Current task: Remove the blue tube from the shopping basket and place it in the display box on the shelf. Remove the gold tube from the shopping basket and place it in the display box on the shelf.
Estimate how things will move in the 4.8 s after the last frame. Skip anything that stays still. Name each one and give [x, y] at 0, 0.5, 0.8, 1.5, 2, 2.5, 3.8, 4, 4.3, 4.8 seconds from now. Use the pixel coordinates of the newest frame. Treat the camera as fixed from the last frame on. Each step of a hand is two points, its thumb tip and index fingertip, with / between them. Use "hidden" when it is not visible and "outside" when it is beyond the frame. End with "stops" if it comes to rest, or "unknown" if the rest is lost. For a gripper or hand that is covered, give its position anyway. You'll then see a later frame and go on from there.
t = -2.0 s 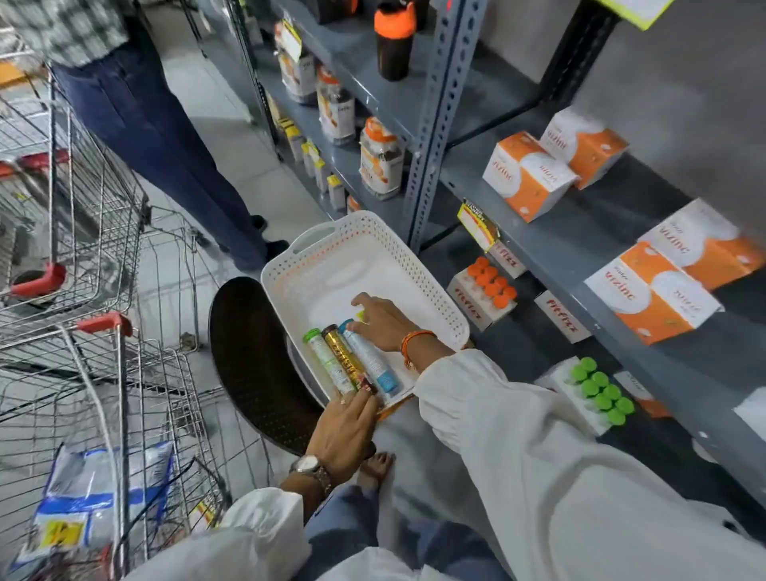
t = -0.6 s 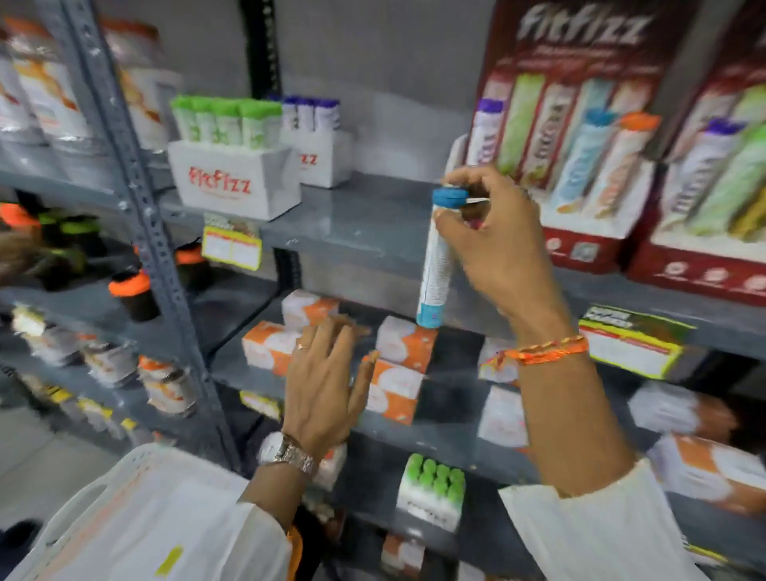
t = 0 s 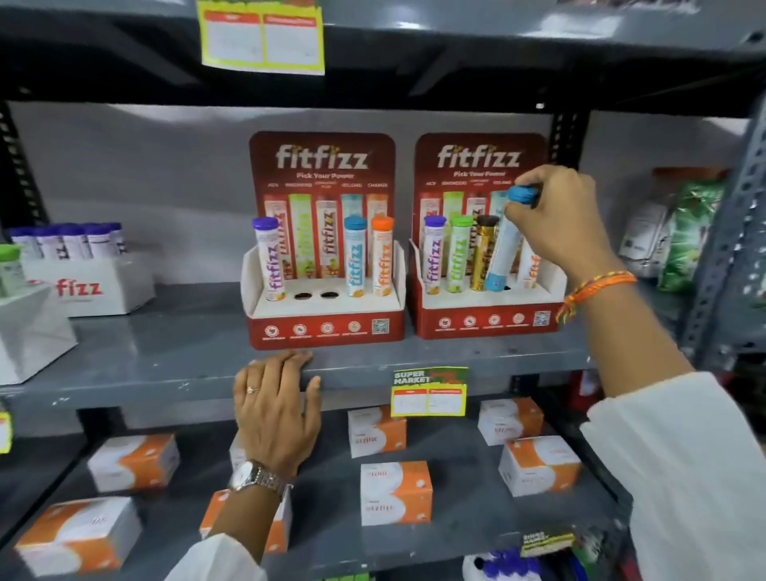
blue tube: [507, 240] [511, 244] [513, 246] [515, 249] [514, 247] [512, 247] [503, 258] stops
left hand: [310, 375]/[301, 360] [311, 371]/[297, 358] [310, 372]/[295, 359] [312, 377]/[295, 358] [311, 377]/[294, 357] [311, 377]/[294, 358] [255, 415]/[250, 395] [138, 518]/[139, 497] outside outside
right hand: [515, 202]/[520, 189] [512, 210]/[521, 193] [511, 212]/[519, 198] [512, 207]/[520, 199] [541, 212]/[509, 209] [521, 213]/[507, 207] [380, 265]/[330, 228] [250, 341]/[185, 314] outside outside

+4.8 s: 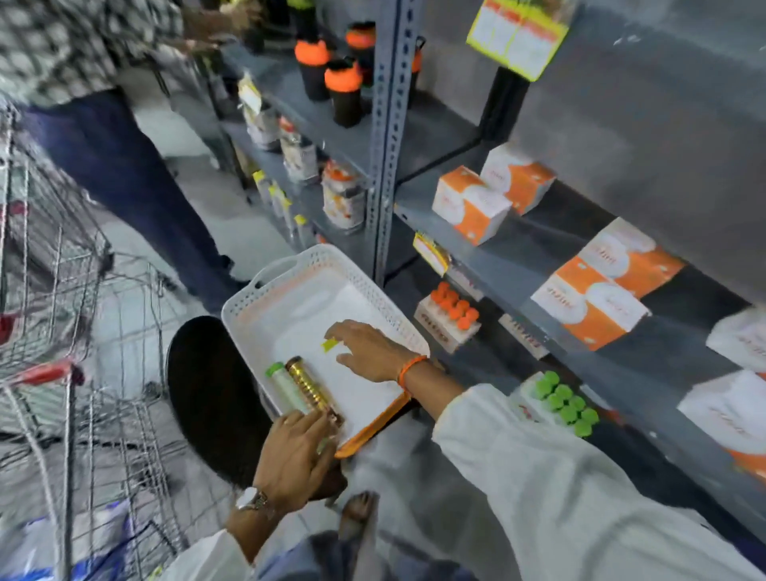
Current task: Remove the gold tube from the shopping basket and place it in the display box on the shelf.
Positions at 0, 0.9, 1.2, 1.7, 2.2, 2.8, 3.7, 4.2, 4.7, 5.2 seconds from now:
gold tube: [311, 389] [335, 364] [392, 314] outside hidden outside outside outside outside outside
left hand: [333, 442]/[331, 437] [344, 447]/[322, 453] [369, 401]/[350, 408] [646, 192]/[619, 202] outside outside outside outside outside [372, 388]/[384, 369]
right hand: [340, 355]/[331, 335] [320, 349]/[317, 332] [371, 296]/[368, 279] outside unknown

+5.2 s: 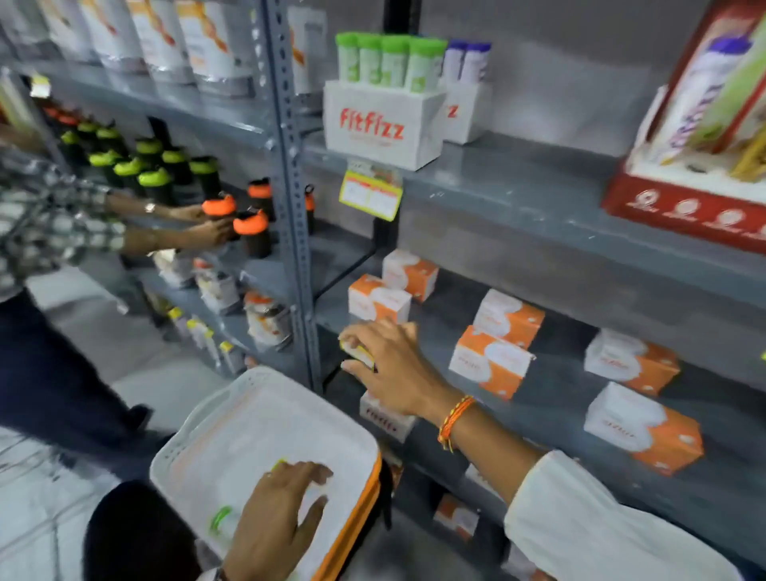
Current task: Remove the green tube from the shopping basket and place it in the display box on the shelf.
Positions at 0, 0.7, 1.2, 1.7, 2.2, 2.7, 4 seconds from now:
green tube: [230, 526] [247, 543] [261, 523] [319, 368] [558, 162] outside outside
left hand: [326, 498]/[334, 474] outside outside [319, 576]/[318, 533] [470, 301]/[460, 268] [550, 231]/[537, 202] [546, 228]/[533, 202]
right hand: [345, 361]/[343, 340] [232, 526]/[230, 501] [242, 508]/[244, 488] [318, 350]/[319, 335] [554, 140]/[574, 109] outside outside

